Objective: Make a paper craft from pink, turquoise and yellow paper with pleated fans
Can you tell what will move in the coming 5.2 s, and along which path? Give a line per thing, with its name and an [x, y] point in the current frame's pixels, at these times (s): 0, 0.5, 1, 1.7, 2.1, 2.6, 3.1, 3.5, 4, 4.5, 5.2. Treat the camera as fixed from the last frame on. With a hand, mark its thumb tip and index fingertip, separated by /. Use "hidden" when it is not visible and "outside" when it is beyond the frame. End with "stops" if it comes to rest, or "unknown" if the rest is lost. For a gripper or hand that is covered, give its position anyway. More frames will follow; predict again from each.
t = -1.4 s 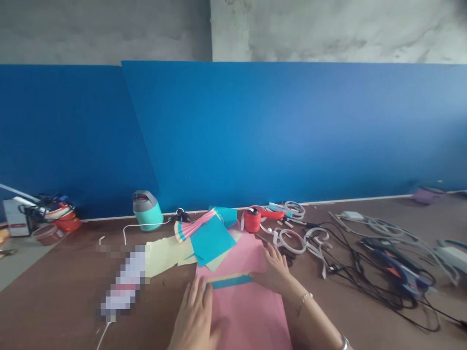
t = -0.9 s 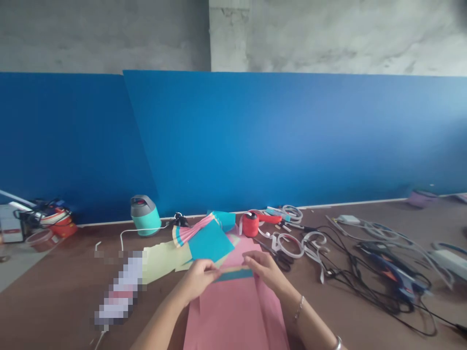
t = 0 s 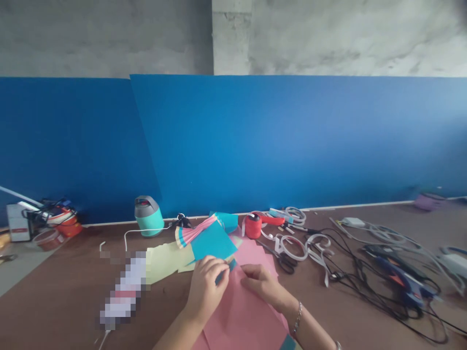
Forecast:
pink paper sheet with turquoise and yellow borders: [244, 312] [247, 312] [229, 286] [235, 270] [228, 259] [229, 274] [231, 274] stops
left hand: [224, 268]/[229, 272] [221, 271]/[223, 265] [208, 254]/[203, 262] [209, 257]/[211, 257] [193, 274]/[208, 261] [204, 302]/[206, 311] [201, 295]/[203, 302] [201, 287]/[198, 297] [201, 286]/[197, 297] [199, 286]/[196, 297] [212, 294]/[232, 289]
right hand: [240, 282]/[239, 288] [243, 277]/[238, 280] [261, 268]/[263, 271] [266, 250]/[264, 252] [268, 268]/[258, 269] [266, 286]/[261, 292] [264, 283]/[268, 293] [267, 280]/[273, 289] [268, 282]/[274, 288] [268, 282]/[274, 288] [265, 289]/[241, 276]

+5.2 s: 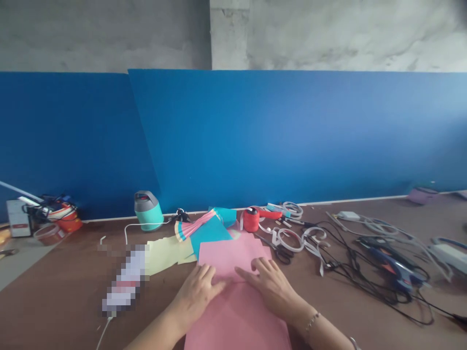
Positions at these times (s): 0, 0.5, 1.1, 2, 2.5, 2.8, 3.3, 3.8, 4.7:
left hand: [212, 285]/[231, 280] [213, 286]/[233, 281] [186, 291]/[208, 284] [199, 284]/[200, 290] [196, 286]/[203, 288] [196, 283]/[203, 288] [205, 285]/[213, 288] [204, 284]/[209, 290] [206, 271]/[197, 283]
right hand: [263, 280]/[239, 268] [256, 287]/[235, 279] [275, 286]/[253, 279] [263, 277]/[255, 272] [257, 281]/[247, 272] [248, 279]/[246, 283] [247, 280]/[246, 287] [264, 281]/[259, 288] [263, 270]/[272, 281]

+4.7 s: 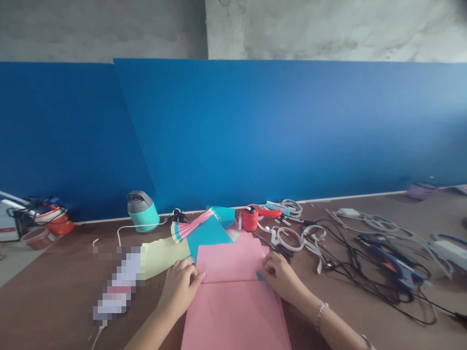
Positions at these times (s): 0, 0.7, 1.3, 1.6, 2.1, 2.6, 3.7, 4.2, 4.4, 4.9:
pink paper sheet with turquoise and yellow borders: [229, 264] [229, 265] [229, 269] [229, 268] [234, 235] [231, 242] [231, 264] stops
left hand: [203, 272]/[195, 284] [203, 278]/[195, 284] [206, 289]/[206, 292] [204, 288]/[210, 287] [202, 242]/[200, 236] [229, 242]/[225, 234] [206, 282]/[215, 284] [203, 277]/[200, 288] [203, 272]/[198, 284] [203, 271]/[196, 283]
right hand: [261, 269]/[271, 280] [260, 269]/[270, 280] [264, 284]/[264, 284] [266, 285]/[260, 281] [264, 248]/[261, 253] [236, 266]/[231, 273] [255, 280]/[245, 282] [262, 273]/[266, 285] [263, 269]/[270, 279] [263, 269]/[271, 275]

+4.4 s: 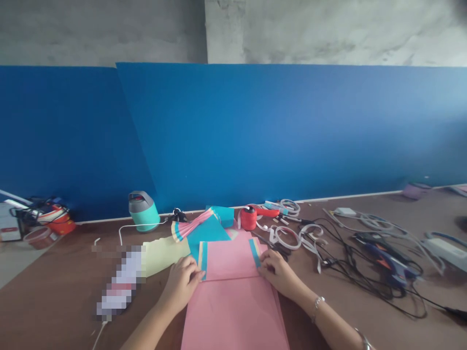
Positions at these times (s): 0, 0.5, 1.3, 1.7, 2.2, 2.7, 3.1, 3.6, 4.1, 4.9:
pink paper sheet with turquoise and yellow borders: [230, 261] [230, 261] [231, 261] [231, 259] [229, 260] [229, 257] [233, 266] [240, 262] [238, 258] [231, 254]
left hand: [203, 271]/[198, 282] [203, 270]/[196, 281] [195, 278]/[223, 276] [184, 286]/[209, 277] [188, 284]/[208, 282] [197, 276]/[203, 282] [197, 242]/[200, 242] [220, 242]/[220, 237] [236, 242]/[238, 257] [216, 266]/[220, 272]
right hand: [261, 267]/[268, 277] [262, 267]/[270, 273] [266, 279]/[245, 274] [285, 282]/[259, 271] [266, 277]/[263, 280] [267, 268]/[263, 270] [263, 236]/[266, 245] [269, 244]/[266, 246] [260, 254]/[257, 258] [247, 261]/[249, 269]

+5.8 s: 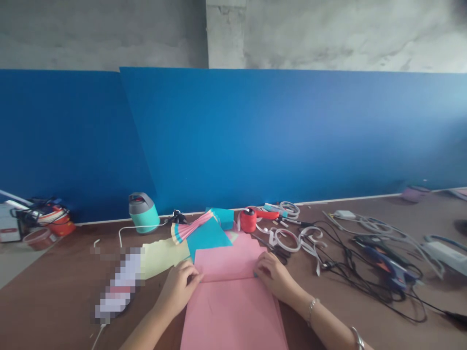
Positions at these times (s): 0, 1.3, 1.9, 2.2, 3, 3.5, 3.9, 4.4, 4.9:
pink paper sheet with turquoise and yellow borders: [228, 264] [228, 263] [228, 264] [228, 263] [228, 263] [227, 264] [228, 261] [223, 237] [223, 228]
left hand: [200, 273]/[196, 284] [201, 269]/[195, 280] [200, 271]/[194, 280] [199, 271]/[195, 278] [207, 278]/[226, 274] [182, 285]/[202, 282] [201, 274]/[201, 283] [207, 239]/[209, 237] [232, 242]/[228, 246]
right hand: [257, 267]/[260, 278] [257, 265]/[267, 272] [258, 268]/[267, 273] [258, 267]/[265, 273] [257, 279]/[238, 275] [270, 275]/[254, 276] [254, 272]/[251, 270] [244, 246]/[244, 255] [235, 253]/[232, 260]

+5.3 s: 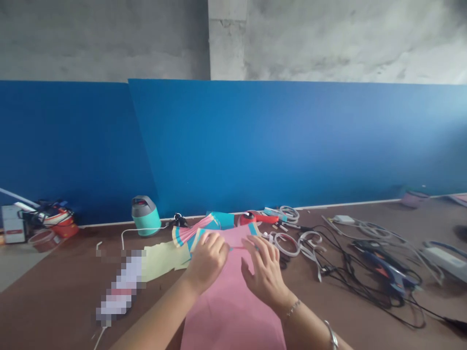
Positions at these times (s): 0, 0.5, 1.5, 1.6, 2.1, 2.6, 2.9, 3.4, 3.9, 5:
pink paper sheet with turquoise and yellow borders: [228, 239] [227, 276] stops
left hand: [224, 249]/[224, 258] [208, 290]/[211, 297] [200, 281]/[194, 292] [200, 280]/[193, 291] [200, 280]/[194, 289] [200, 279]/[195, 289] [200, 279]/[195, 288] [199, 280]/[194, 286] [209, 282]/[228, 281] [202, 277]/[205, 270]
right hand: [246, 260]/[240, 247] [252, 284]/[246, 288] [257, 274]/[269, 283] [258, 274]/[270, 282] [257, 274]/[269, 280] [258, 274]/[262, 282] [258, 275]/[262, 282] [259, 275]/[263, 282] [250, 286]/[229, 279] [254, 291]/[230, 282]

